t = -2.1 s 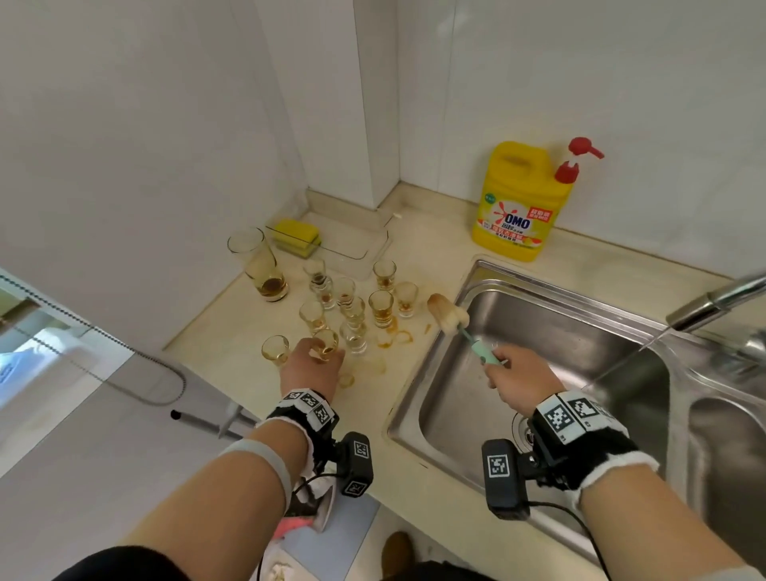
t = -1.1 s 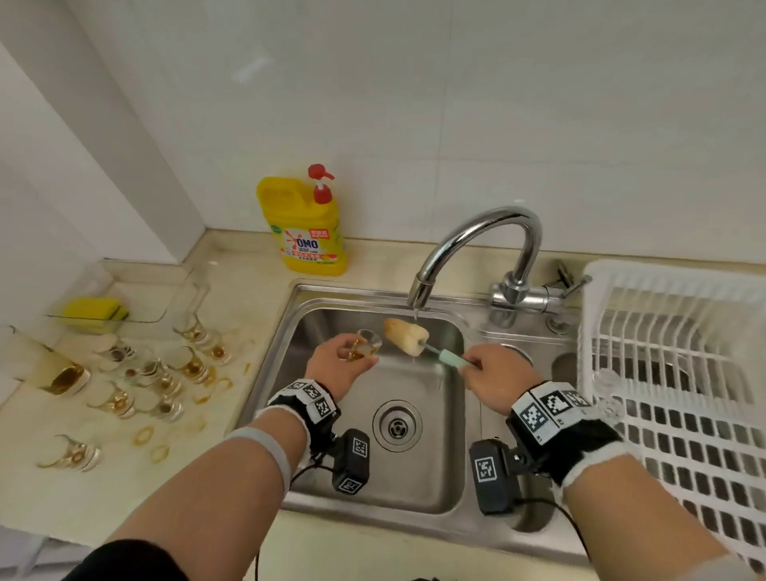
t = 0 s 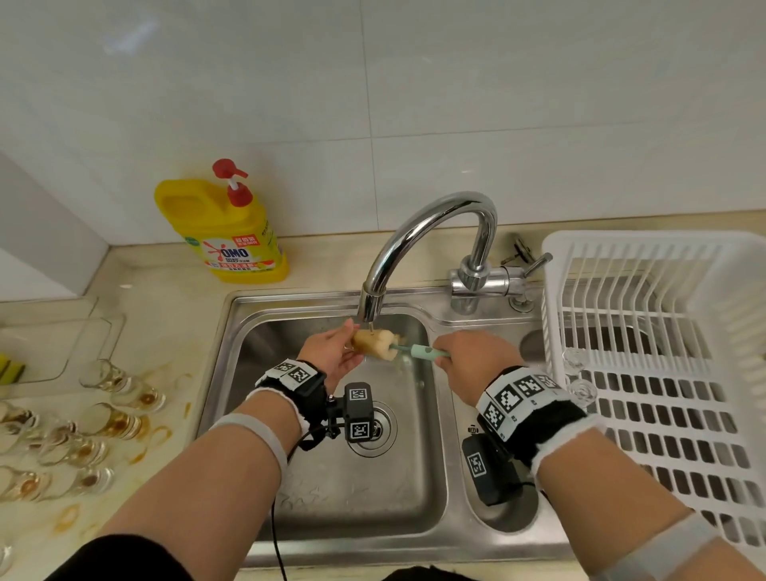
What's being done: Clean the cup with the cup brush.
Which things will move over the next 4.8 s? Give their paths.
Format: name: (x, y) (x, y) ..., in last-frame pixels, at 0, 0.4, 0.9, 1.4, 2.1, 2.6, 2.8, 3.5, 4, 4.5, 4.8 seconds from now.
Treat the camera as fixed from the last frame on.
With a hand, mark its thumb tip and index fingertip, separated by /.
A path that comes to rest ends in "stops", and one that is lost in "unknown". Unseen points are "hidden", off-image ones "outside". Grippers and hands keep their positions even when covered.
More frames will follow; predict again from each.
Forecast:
sponge cup brush with green handle: (401, 349) (400, 351) (400, 350) (393, 346) (403, 349) (401, 347) (411, 343) (423, 344) (399, 339) (423, 347) (419, 348)
left hand: (351, 321)/(362, 328) (354, 328)/(358, 327) (346, 322)/(354, 329) (349, 325)/(358, 333) (357, 320)/(363, 331) (359, 327)/(364, 341) (338, 319)/(351, 335) (358, 332)/(368, 348) (352, 322)/(364, 337) (353, 322)/(352, 325) (362, 326)/(371, 341)
right hand: (441, 353)/(441, 360) (435, 355)/(454, 379) (438, 352)/(451, 364) (428, 350)/(438, 354) (431, 356)/(442, 371) (431, 346)/(437, 352) (443, 352)/(446, 347) (465, 354)/(463, 358) (435, 348)/(439, 347) (453, 355)/(454, 362) (458, 360)/(452, 361)

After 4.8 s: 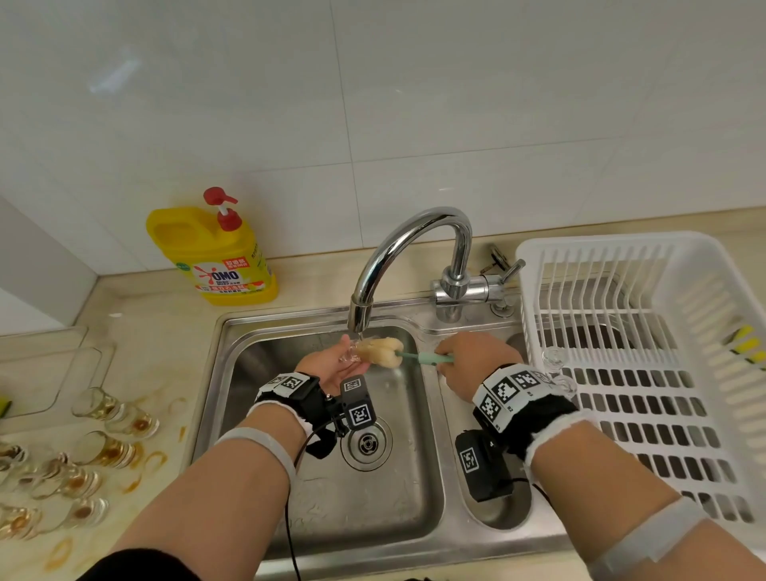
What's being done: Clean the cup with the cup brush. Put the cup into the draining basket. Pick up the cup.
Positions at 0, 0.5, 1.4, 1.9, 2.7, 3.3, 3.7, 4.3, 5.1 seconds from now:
sponge cup brush with green handle: (407, 355) (398, 351) (430, 351) (510, 336) (696, 325) (685, 327) (574, 335) (272, 452) (229, 437)
small clear glass cup: (356, 351) (357, 349) (356, 363) (431, 373) (604, 325) (598, 337) hidden hidden hidden
small clear glass cup: (77, 513) (77, 513) (77, 513) (77, 513) (77, 513) (77, 513) (77, 513) (77, 513) (107, 483)
left hand: (352, 337)/(361, 352) (350, 335)/(359, 348) (367, 351)/(353, 340) (447, 363)/(444, 344) (560, 321)/(553, 309) (558, 326)/(553, 310) (494, 335)/(483, 345) (118, 561)/(89, 554) (135, 483)/(108, 489)
right hand: (445, 363)/(439, 365) (431, 357)/(431, 356) (462, 362)/(465, 368) (551, 361)/(547, 368) (745, 353)/(729, 355) (731, 354)/(712, 353) (612, 344)/(615, 359) (316, 453)/(318, 455) (261, 444)/(267, 452)

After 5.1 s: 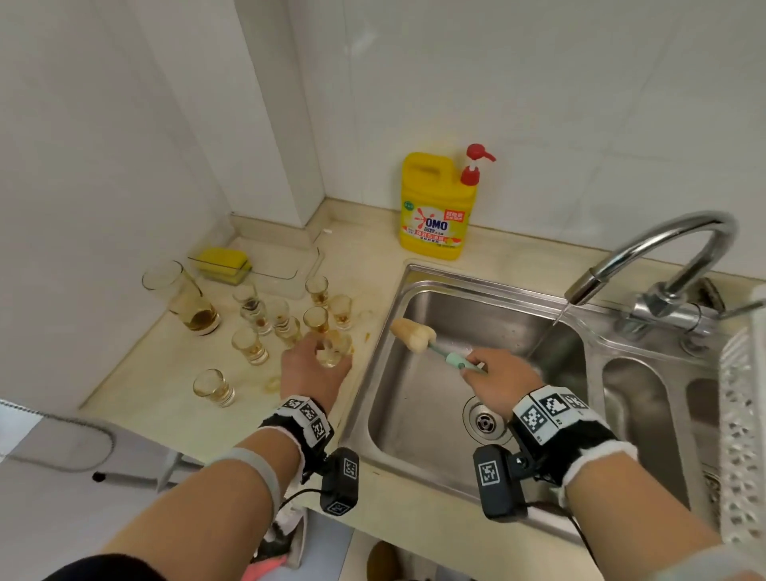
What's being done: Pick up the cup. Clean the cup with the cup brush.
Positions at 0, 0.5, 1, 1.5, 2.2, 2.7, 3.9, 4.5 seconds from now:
sponge cup brush with green handle: (437, 350) (599, 355) (612, 346) (600, 334) (578, 337) (600, 335) (589, 338) (601, 327)
small clear glass cup: (333, 347) (504, 339) (537, 330) (528, 324) (522, 328) (522, 322) (531, 318) (542, 318)
left hand: (349, 356)/(331, 352) (513, 357)/(499, 341) (534, 333)/(536, 323) (520, 312)/(525, 318) (520, 317)/(525, 324) (524, 308)/(522, 318) (531, 303)/(528, 311) (541, 309)/(541, 320)
right hand: (464, 365)/(464, 374) (643, 372)/(633, 376) (652, 364)/(641, 365) (644, 349)/(648, 365) (614, 347)/(617, 351) (641, 350)/(640, 347) (631, 349)/(630, 364) (639, 340)/(646, 338)

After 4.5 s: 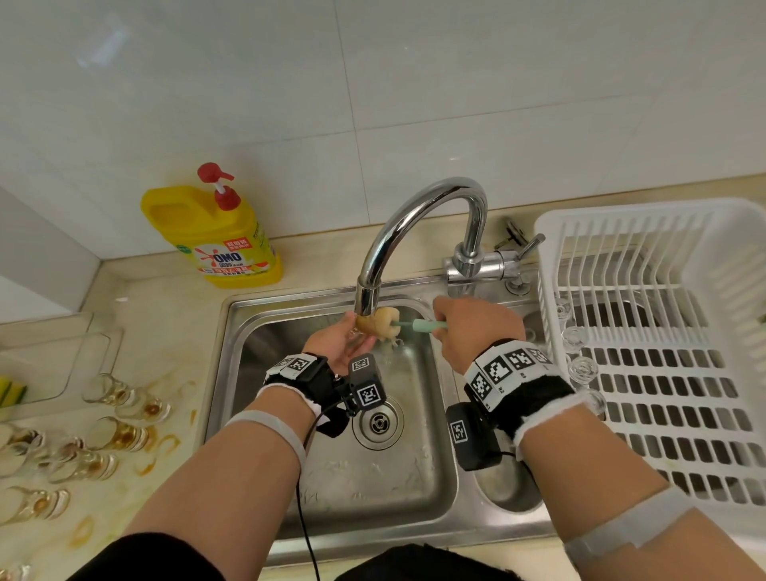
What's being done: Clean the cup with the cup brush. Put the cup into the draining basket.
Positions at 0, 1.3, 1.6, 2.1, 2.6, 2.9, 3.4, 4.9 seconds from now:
sponge cup brush with green handle: (403, 325) (405, 340) (411, 335) (410, 329) (403, 333) (437, 327) (455, 332) outside
small clear glass cup: (363, 323) (362, 338) (356, 335) (355, 333) (358, 333) (364, 330) (388, 338) (667, 462)
left hand: (357, 316)/(367, 324) (358, 333)/(360, 346) (353, 321)/(362, 336) (349, 332)/(364, 336) (353, 321)/(360, 335) (348, 318)/(353, 330) (388, 330)/(377, 321) (670, 471)/(662, 440)
right hand: (440, 325)/(444, 321) (442, 341)/(442, 338) (443, 332)/(453, 341) (452, 335)/(459, 343) (434, 336)/(444, 337) (471, 339)/(475, 327) (487, 345)/(499, 336) outside

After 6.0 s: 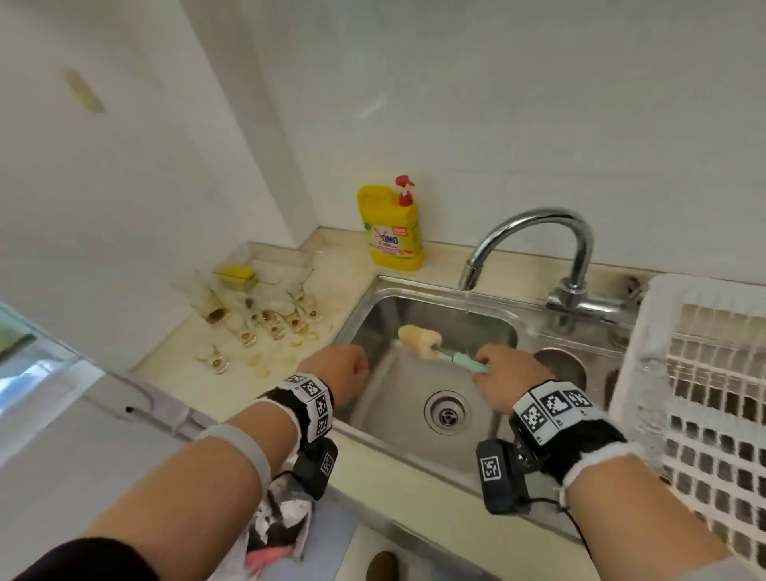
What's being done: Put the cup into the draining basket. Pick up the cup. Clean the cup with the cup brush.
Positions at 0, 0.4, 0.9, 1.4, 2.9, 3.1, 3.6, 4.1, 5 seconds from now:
sponge cup brush with green handle: (444, 352) (347, 329) (321, 311) (378, 306) (489, 321) (488, 323) (498, 324) (489, 323) (492, 316)
small clear glass cup: (213, 358) (213, 358) (217, 355) (337, 328) (457, 322) (456, 321) (458, 320) (455, 320) (454, 311)
left hand: (362, 367)/(361, 373) (250, 363)/(237, 337) (223, 354)/(215, 349) (342, 335)/(346, 318) (455, 303)/(456, 317) (453, 307)/(458, 316) (455, 304)/(459, 318) (453, 308)/(460, 314) (451, 297)/(456, 308)
right hand: (478, 373)/(473, 368) (370, 344)/(367, 342) (337, 326)/(338, 327) (397, 321)/(398, 321) (520, 330)/(524, 335) (517, 332)/(520, 336) (528, 338)/(533, 336) (517, 333)/(523, 340) (519, 323)/(527, 332)

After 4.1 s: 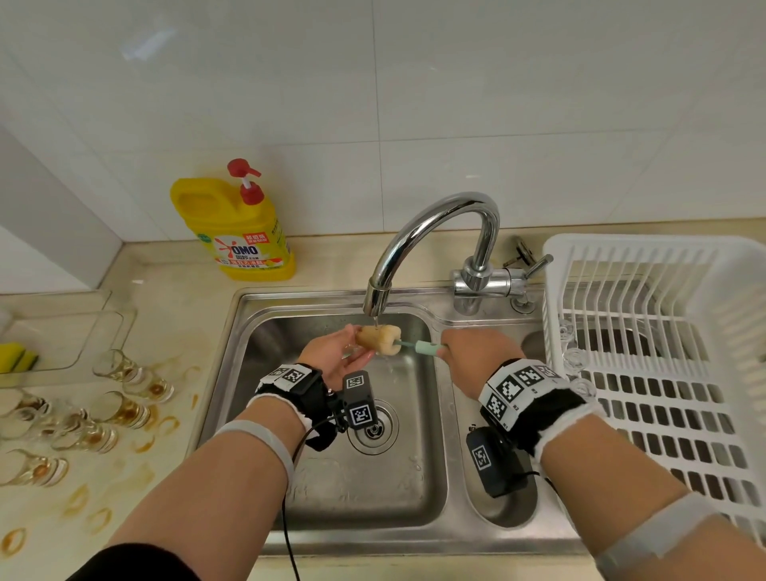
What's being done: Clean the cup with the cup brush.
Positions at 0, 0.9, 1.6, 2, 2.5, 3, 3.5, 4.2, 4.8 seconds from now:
sponge cup brush with green handle: (407, 344) (410, 336) (410, 339) (416, 333) (410, 342) (437, 333) (450, 335) (460, 341) (497, 346)
small clear glass cup: (360, 340) (356, 330) (362, 339) (355, 337) (362, 339) (356, 340) (378, 336) (383, 342) (419, 397)
left hand: (356, 330)/(365, 332) (350, 318)/(358, 326) (359, 326)/(365, 340) (351, 321)/(364, 337) (360, 325)/(362, 337) (342, 330)/(358, 343) (365, 325)/(379, 338) (387, 329)/(380, 319) (430, 380)/(426, 364)
right hand: (442, 348)/(449, 353) (442, 339)/(453, 345) (444, 339)/(448, 344) (454, 333)/(454, 340) (441, 340)/(447, 352) (472, 340)/(472, 348) (490, 343)/(487, 352) (495, 346)/(496, 355) (539, 362)/(534, 366)

